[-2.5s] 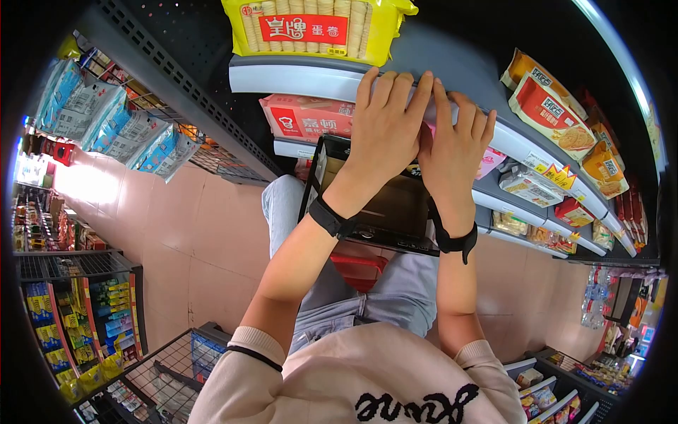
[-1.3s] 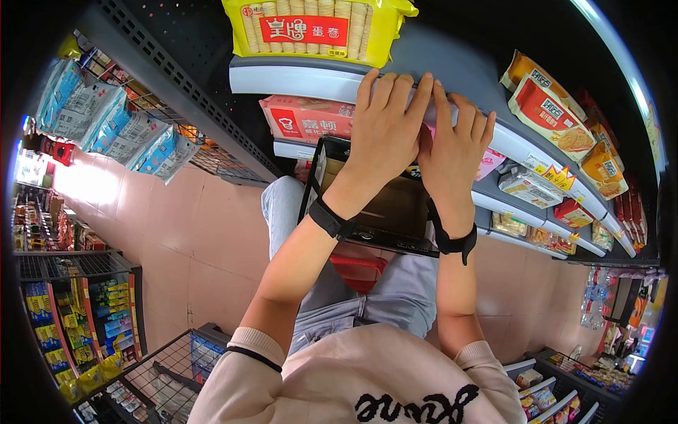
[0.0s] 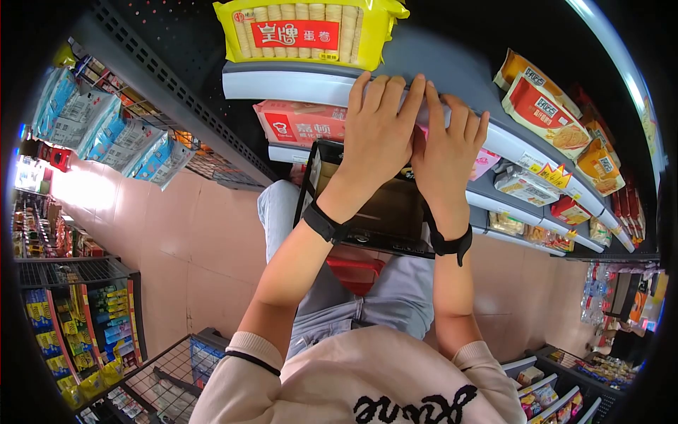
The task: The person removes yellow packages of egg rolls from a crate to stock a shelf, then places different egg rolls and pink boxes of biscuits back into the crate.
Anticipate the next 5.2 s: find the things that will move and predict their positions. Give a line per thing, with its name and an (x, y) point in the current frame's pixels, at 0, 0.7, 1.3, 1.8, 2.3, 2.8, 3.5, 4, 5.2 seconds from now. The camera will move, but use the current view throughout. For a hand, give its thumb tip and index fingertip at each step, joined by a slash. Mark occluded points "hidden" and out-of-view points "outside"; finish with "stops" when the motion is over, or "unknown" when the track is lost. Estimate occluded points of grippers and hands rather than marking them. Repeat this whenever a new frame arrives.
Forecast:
bright pink strawberry wafer biscuit pack: (483, 161) (483, 161) (483, 161) (483, 161) (483, 161) (483, 161) (483, 161) (483, 161) (453, 157)
left hand: (406, 119)/(422, 80) (409, 118)/(421, 75) (388, 137)/(410, 95) (355, 224)/(352, 167) (290, 188)/(344, 182) (312, 246)/(316, 209) (318, 249)/(316, 232) (323, 245)/(320, 229) (417, 137)/(425, 117)
right hand: (419, 127)/(430, 87) (423, 125)/(436, 83) (424, 145)/(433, 97) (423, 229)/(428, 194) (459, 212)/(419, 188) (411, 264)/(411, 228) (404, 263)/(401, 261) (402, 255)/(400, 252) (470, 163)/(475, 145)

